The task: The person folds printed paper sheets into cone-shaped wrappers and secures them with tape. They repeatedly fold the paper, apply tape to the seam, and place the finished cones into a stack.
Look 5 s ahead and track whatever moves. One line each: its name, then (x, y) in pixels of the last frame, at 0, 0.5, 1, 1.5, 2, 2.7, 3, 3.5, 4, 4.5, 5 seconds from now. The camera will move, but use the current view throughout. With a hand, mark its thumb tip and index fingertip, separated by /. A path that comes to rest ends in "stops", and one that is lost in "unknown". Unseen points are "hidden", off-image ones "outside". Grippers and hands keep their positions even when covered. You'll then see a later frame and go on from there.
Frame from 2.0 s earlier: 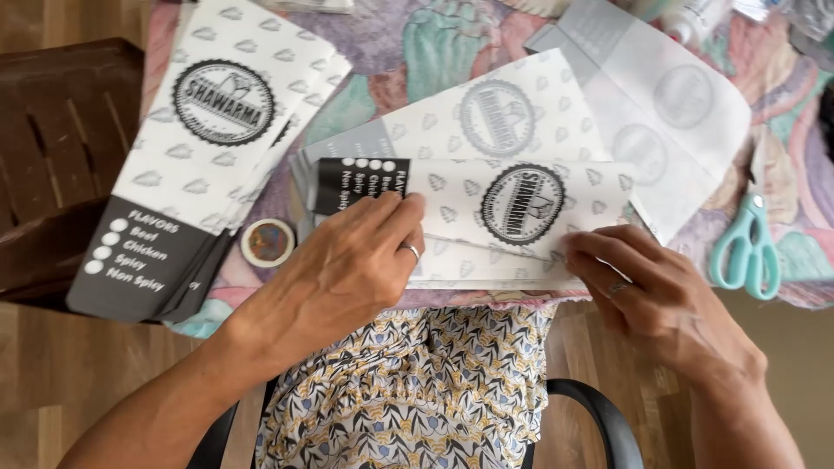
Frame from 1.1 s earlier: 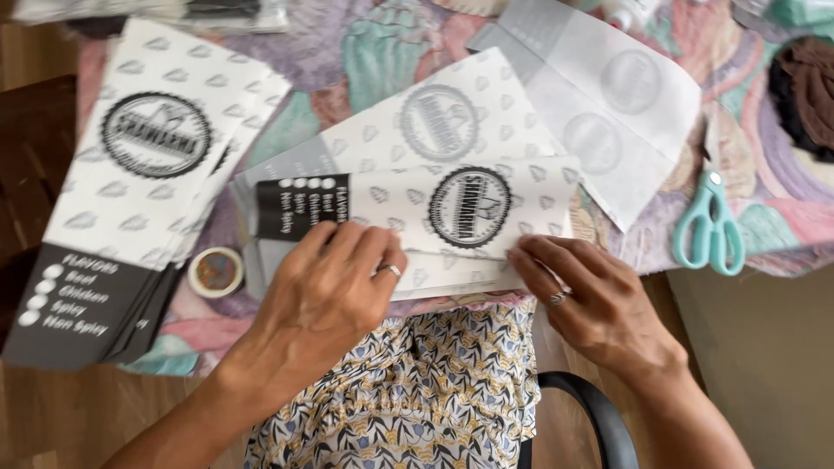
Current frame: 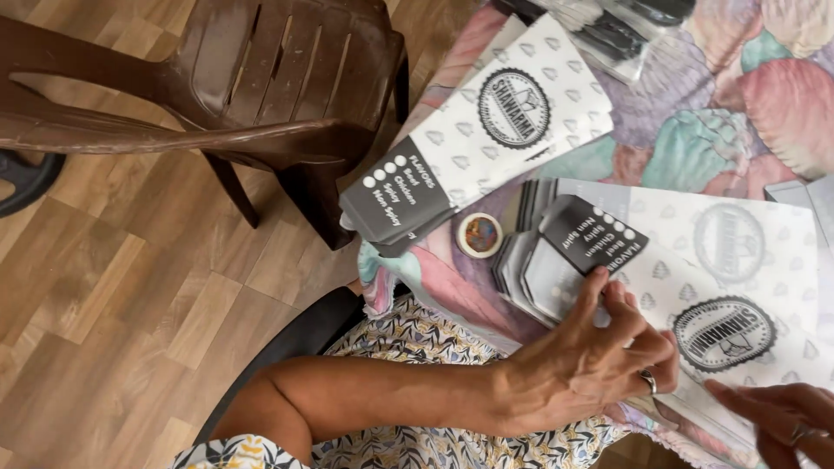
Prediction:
printed shawarma paper wrapper: (678, 302) (696, 293) (669, 283) (674, 295) (651, 292) (656, 308) (657, 298) (653, 301) (663, 302) (474, 115) (471, 137)
printed shawarma paper wrapper: (811, 215) (811, 215) (811, 215) (811, 215) (811, 215) (811, 215) (811, 215) (811, 215) (811, 215) (811, 215) outside
small round tape roll: (480, 234) (480, 223) (653, 244) (714, 276) (580, 208) (548, 220) (759, 307) (618, 238) (804, 397) (823, 391) (823, 391)
left hand: (611, 332)/(659, 338) (634, 332)/(639, 318) (625, 337)/(645, 331) (643, 329)/(645, 313) (594, 343)/(650, 325) (596, 347)/(649, 336) (585, 330)/(640, 344) (633, 400)/(631, 355) (615, 327)/(639, 331) (427, 92)/(448, 86) (464, 157)/(442, 121)
right hand: (726, 403)/(735, 387) (474, 239)/(480, 213) (653, 262)/(648, 228) (714, 303)/(710, 270) (605, 235)/(583, 207) (550, 240)/(531, 211) (782, 342)/(756, 324) (620, 264)/(602, 226) (775, 401)/(802, 376) (813, 354)/(831, 345) (779, 337)/(802, 335)

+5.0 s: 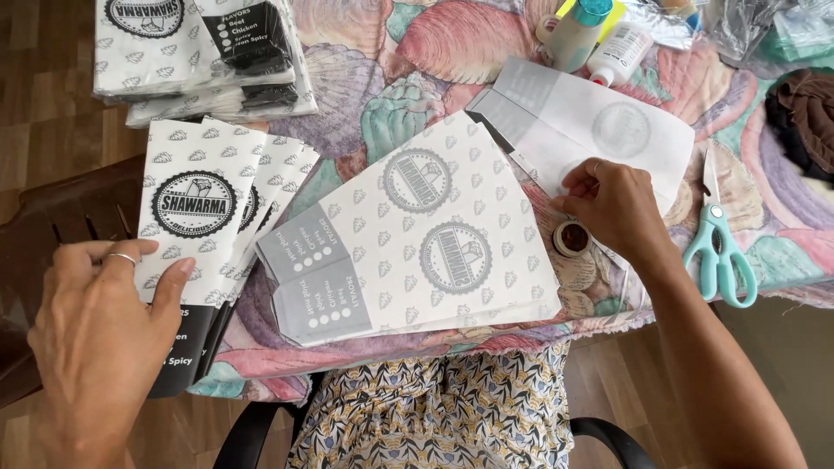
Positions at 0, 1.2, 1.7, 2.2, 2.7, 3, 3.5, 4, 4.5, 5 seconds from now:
printed shawarma paper wrapper: (589, 134) (466, 178) (431, 207) (412, 216) (407, 215) (413, 216) (412, 216) (419, 221) (413, 227) (416, 228)
left hand: (183, 269)/(147, 256) (285, 293)/(298, 280) (337, 287)/(350, 255) (284, 289)/(338, 260) (288, 297)/(331, 269) (296, 305)/(331, 273) (295, 294)/(310, 288) (291, 306)/(302, 315) (289, 303)/(300, 319) (310, 310)/(300, 315)
right hand: (554, 206)/(567, 194) (474, 266)/(468, 275) (460, 273)/(463, 277) (728, 188)/(717, 172) (580, 226)/(576, 215) (443, 304)/(428, 282) (414, 286)/(413, 284) (416, 296)/(394, 303) (386, 315)/(379, 304) (398, 305)/(379, 304)

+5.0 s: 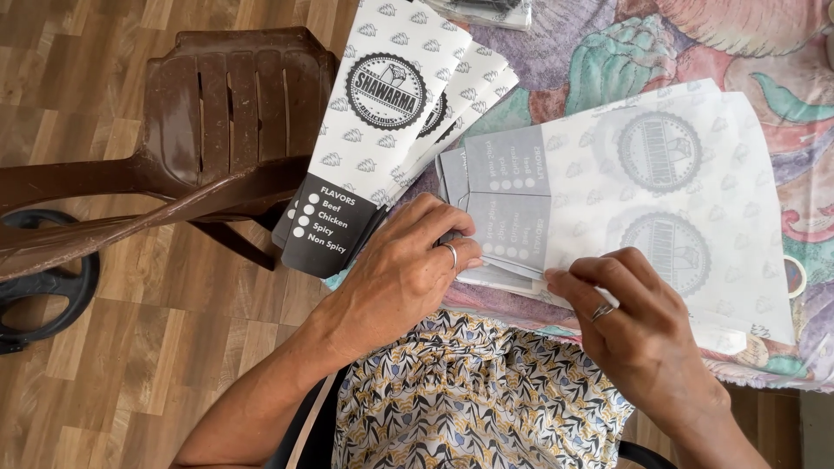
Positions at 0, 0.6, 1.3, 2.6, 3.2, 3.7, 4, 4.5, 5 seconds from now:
left hand: (478, 253)/(470, 256) (480, 245)/(471, 249) (483, 244)/(464, 251) (499, 284)/(539, 264) (488, 302)/(560, 268) (494, 301)/(567, 264) (493, 299)/(581, 268) (500, 280)/(613, 273) (557, 282)/(659, 288)
right hand: (571, 284)/(552, 275) (560, 266)/(565, 273) (557, 270)/(561, 272) (608, 283)/(610, 283) (623, 289)/(630, 286) (659, 277)/(654, 279) (658, 278)/(657, 278) (664, 284)/(666, 283) (702, 297)/(706, 299)

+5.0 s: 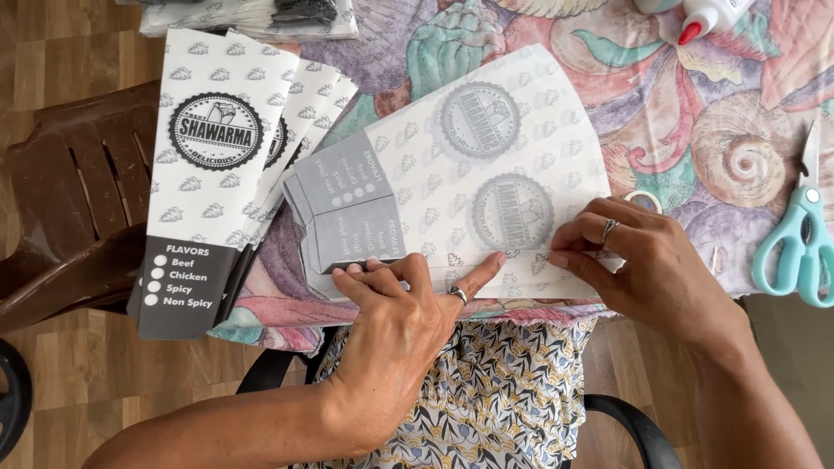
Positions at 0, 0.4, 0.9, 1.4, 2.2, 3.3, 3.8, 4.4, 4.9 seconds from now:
printed shawarma paper wrapper: (452, 179) (456, 179) (447, 179) (434, 189) (420, 198) (423, 198) (436, 206) (451, 198) (459, 190)
small round tape roll: (642, 205) (642, 205) (642, 205) (510, 275) (523, 267) (397, 272) (333, 275) (253, 278) (256, 277)
left hand: (420, 277)/(511, 257) (391, 277)/(515, 252) (380, 281)/(502, 253) (400, 291)/(490, 259) (390, 322)/(390, 276) (442, 345)/(398, 275) (432, 300)/(414, 296) (307, 295)/(295, 260) (372, 105)/(389, 130)
right hand: (554, 254)/(560, 255) (571, 252)/(572, 249) (659, 227)/(661, 222) (491, 302)/(494, 272) (512, 297)/(509, 268) (409, 288)/(402, 235) (459, 306)/(449, 292) (468, 322)/(459, 286) (455, 326)/(450, 287)

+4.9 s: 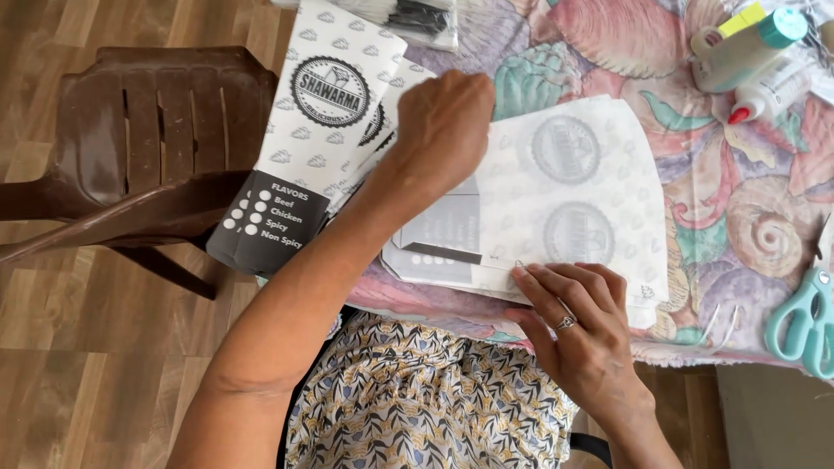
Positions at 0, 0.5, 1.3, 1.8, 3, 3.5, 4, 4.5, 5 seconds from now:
printed shawarma paper wrapper: (532, 193) (546, 215) (538, 234) (539, 228) (534, 224) (528, 221) stops
left hand: (458, 106)/(470, 131) (502, 183)/(492, 180) (476, 250)/(483, 246) (460, 251)/(453, 258) (436, 244)/(444, 228) (428, 228)/(427, 246) (431, 224)/(435, 228) (429, 218)/(438, 220) (431, 215)/(440, 220)
right hand: (510, 311)/(515, 274) (508, 314)/(518, 271) (568, 283)/(565, 269) (581, 283)/(574, 270) (573, 289)/(569, 275) (596, 288)/(591, 277) (594, 288)/(594, 277) (610, 289)/(608, 277) (614, 286)/(619, 285)

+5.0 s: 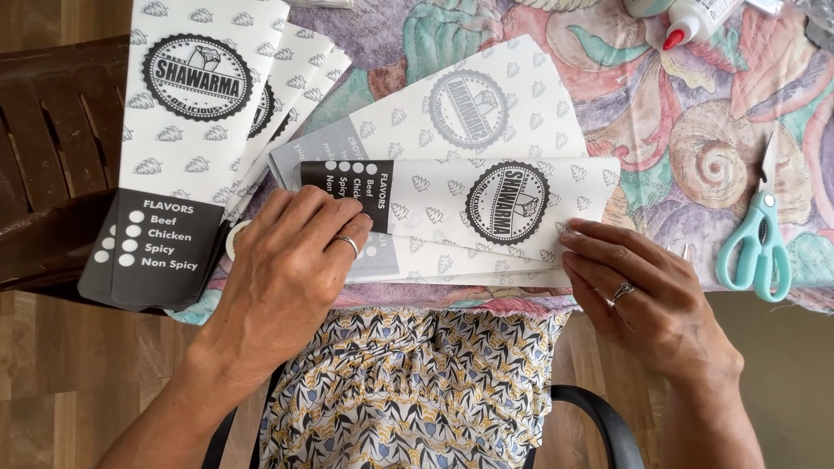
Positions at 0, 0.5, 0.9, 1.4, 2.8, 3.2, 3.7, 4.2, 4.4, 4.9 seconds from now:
printed shawarma paper wrapper: (459, 203) (458, 198) (459, 198) (460, 196) (459, 197) (467, 196) (465, 197) (483, 185) (451, 183) (476, 191)
small round tape roll: (241, 241) (241, 241) (241, 241) (241, 241) (241, 241) (241, 241) (241, 241) (237, 244) (236, 225) (235, 162)
left hand: (348, 218)/(358, 223) (353, 208)/(351, 228) (341, 201)/(353, 223) (352, 218)/(363, 237) (443, 301)/(394, 236) (417, 272)/(406, 252) (457, 291)/(440, 238) (445, 281)/(459, 268) (418, 277)/(474, 253) (423, 288)/(463, 234)
right hand: (561, 265)/(566, 264) (560, 263)/(559, 251) (550, 259)/(546, 248) (550, 269)/(544, 251) (575, 281)/(528, 255) (557, 271)/(533, 252) (571, 266)/(534, 252) (246, 274)/(219, 236) (288, 227)/(253, 177) (263, 188)/(242, 164)

